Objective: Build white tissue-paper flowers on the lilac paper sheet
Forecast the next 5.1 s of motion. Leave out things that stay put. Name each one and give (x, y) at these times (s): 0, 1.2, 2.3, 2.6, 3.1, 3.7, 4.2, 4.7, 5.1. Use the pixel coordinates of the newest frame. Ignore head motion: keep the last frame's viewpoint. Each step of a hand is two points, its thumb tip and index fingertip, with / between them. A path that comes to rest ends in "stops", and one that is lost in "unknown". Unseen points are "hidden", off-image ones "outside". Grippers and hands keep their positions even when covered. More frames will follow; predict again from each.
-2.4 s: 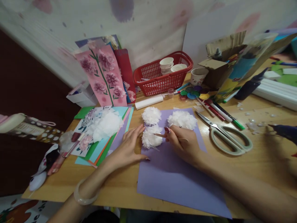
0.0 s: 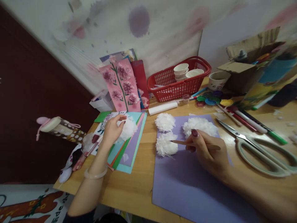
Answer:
pointed wooden craft stick: (187, 144) (192, 143) (172, 145) (175, 146) (186, 148) (183, 152) (186, 147) (182, 145) (185, 142)
small white tissue piece: (123, 120) (170, 138) (162, 142) hidden hidden hidden hidden hidden hidden
small white tissue piece: hidden hidden hidden hidden hidden (124, 115) (132, 119) (163, 161) (166, 150)
left hand: (122, 121)/(125, 117) (167, 141)/(164, 125) (164, 163)/(155, 127) (164, 163)/(155, 127) (142, 136)/(141, 123) (124, 111)/(123, 109) (132, 118)/(131, 117) (157, 155)/(160, 159) (164, 158)/(167, 160)
right hand: (193, 131)/(188, 147) (200, 131)/(191, 147) (174, 139)/(179, 151) (180, 140)/(180, 152) (194, 134)/(189, 152) (191, 145)/(188, 159) (192, 135)/(188, 151) (184, 134)/(183, 148) (187, 131)/(185, 145)

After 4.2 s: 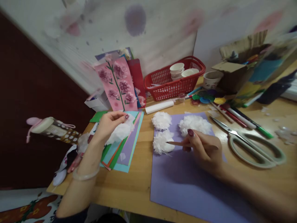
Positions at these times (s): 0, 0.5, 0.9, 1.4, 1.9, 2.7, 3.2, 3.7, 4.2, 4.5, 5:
pointed wooden craft stick: (183, 144) (180, 143) (182, 140) (185, 145) (180, 141) (173, 149) (168, 152) (174, 152) (182, 149) (188, 144) (180, 139)
lilac paper sheet with white tissue flowers: (187, 167) (187, 167) (187, 167) (187, 167) (187, 167) (187, 167) (187, 167) (187, 167) (189, 169) (184, 175) (182, 170)
small white tissue piece: (129, 118) (161, 159) (164, 148) (163, 148) (163, 145) (165, 146) hidden hidden hidden hidden hidden
left hand: (129, 116)/(128, 116) (155, 153)/(157, 157) (162, 156)/(165, 158) (156, 154)/(160, 155) (159, 150)/(163, 152) (157, 160)/(151, 133) (159, 166)/(149, 129) (161, 168)/(150, 131) (160, 167)/(151, 131) (154, 166)/(151, 131) (152, 166)/(151, 132)
right hand: (189, 132)/(185, 148) (181, 132)/(180, 145) (184, 129)/(182, 143) (186, 131)/(184, 148) (179, 130)/(180, 145) (175, 142)/(178, 154) (171, 147)/(176, 159) (178, 144)/(179, 157) (188, 138)/(185, 154) (191, 128)/(187, 147) (183, 130)/(181, 144)

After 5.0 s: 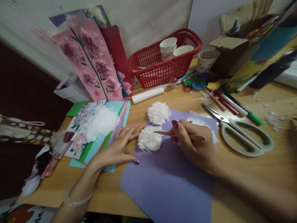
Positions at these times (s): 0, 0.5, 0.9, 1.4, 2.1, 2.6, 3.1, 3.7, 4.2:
pointed wooden craft stick: (171, 134) (180, 136) (177, 151) (160, 160) (158, 159) (158, 169) (165, 174) (156, 161) (158, 160)
lilac paper sheet with white tissue flowers: (173, 167) (173, 167) (180, 166) (172, 167) stops
left hand: (140, 162)/(139, 125) (142, 162)/(140, 125) (154, 163)/(141, 125) (155, 162)/(143, 127) (154, 162)/(144, 129) (152, 160)/(143, 128) (154, 162)/(143, 129) (151, 158)/(143, 130) (152, 162)/(143, 135)
right hand: (174, 123)/(171, 139) (184, 122)/(176, 139) (188, 130)/(181, 149) (163, 154)/(169, 161) (160, 158)/(166, 164) (148, 182)/(159, 179) (163, 193)/(170, 192) (153, 177)/(156, 173) (161, 172)/(160, 166)

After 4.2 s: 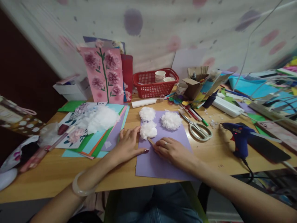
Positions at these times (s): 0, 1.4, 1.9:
pointed wooden craft stick: (153, 144) (178, 159) (164, 159)
left hand: (147, 149)/(142, 128) (165, 150)/(163, 153) (148, 141)/(142, 146)
right hand: (155, 151)/(153, 150) (187, 161)/(178, 160) (177, 165)/(167, 166)

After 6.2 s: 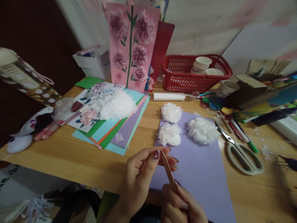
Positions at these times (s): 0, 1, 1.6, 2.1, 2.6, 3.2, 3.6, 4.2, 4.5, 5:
pointed wooden craft stick: (168, 171) (180, 182) (190, 192) (199, 202) outside hidden hidden hidden hidden hidden
blue hot glue gun: (291, 164) (291, 164) (291, 164) (291, 164) (291, 164) outside outside (240, 156) (218, 146) (204, 139)
left hand: (160, 150)/(168, 152) (178, 161)/(172, 164) (177, 164)/(173, 167) (161, 151)/(159, 140) unknown

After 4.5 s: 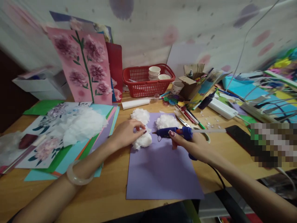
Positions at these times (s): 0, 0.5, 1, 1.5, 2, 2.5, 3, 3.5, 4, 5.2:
blue hot glue gun: (177, 134) (169, 131) (169, 131) (169, 133) (168, 134) (166, 137) (165, 140) (164, 142) (164, 146) (168, 143)
left hand: (145, 130)/(145, 130) (142, 129)/(144, 130) (142, 130)/(143, 130) (142, 129)/(142, 131) (141, 130)/(142, 131) (141, 129)/(142, 131) (142, 129)/(141, 130) (140, 133)/(139, 132) (128, 145)/(125, 145) (131, 154)/(123, 148)
right hand: (168, 132)/(175, 149) (161, 129)/(169, 142) (161, 129)/(169, 145) (160, 132)/(169, 146) (160, 134)/(168, 147) (157, 136)/(163, 146) (156, 141)/(163, 149) (155, 144)/(161, 152) (155, 148)/(163, 157) (160, 143)/(169, 153)

